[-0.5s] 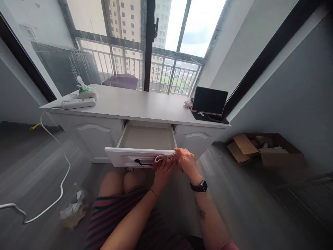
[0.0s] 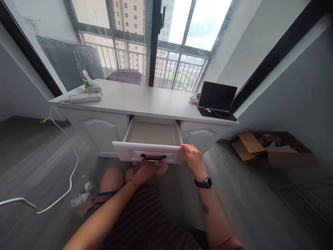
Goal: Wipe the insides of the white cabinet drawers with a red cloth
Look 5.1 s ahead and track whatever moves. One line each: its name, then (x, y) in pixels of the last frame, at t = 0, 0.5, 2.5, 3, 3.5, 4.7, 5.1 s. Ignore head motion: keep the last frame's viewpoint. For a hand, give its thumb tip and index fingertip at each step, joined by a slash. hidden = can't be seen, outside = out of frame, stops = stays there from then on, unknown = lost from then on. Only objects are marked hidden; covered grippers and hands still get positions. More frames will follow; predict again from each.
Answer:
red and pink cloth: (158, 167) (128, 155) hidden (110, 191) (135, 189) hidden (133, 201)
white drawer with black handle: (152, 144) (152, 145) (155, 136) (155, 127) stops
white drawer with black handle: hidden hidden (148, 139) (148, 139) (148, 139) (152, 143) (152, 152)
left hand: (153, 169)/(161, 167) (124, 164)/(132, 152) unknown
right hand: (183, 146)/(178, 147) (182, 146)/(178, 147) (151, 141)/(150, 141) (150, 127)/(150, 128) (142, 186)/(135, 180) (153, 153)/(152, 147) (153, 171)/(150, 162)

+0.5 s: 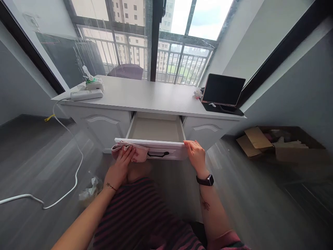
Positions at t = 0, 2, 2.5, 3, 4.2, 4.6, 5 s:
red and pink cloth: (131, 152) hidden (115, 186) (138, 185) hidden (137, 197) (151, 160)
white drawer with black handle: (155, 141) (158, 132) (157, 124) stops
white drawer with black handle: hidden (150, 136) (150, 136) (150, 136) (155, 140) (155, 149) (155, 154)
right hand: (186, 142)/(181, 143) (154, 137)/(153, 138) (153, 123)/(153, 124) (145, 182)/(138, 176) (156, 149)/(155, 143) (156, 167)/(153, 158) (154, 177)/(153, 167)

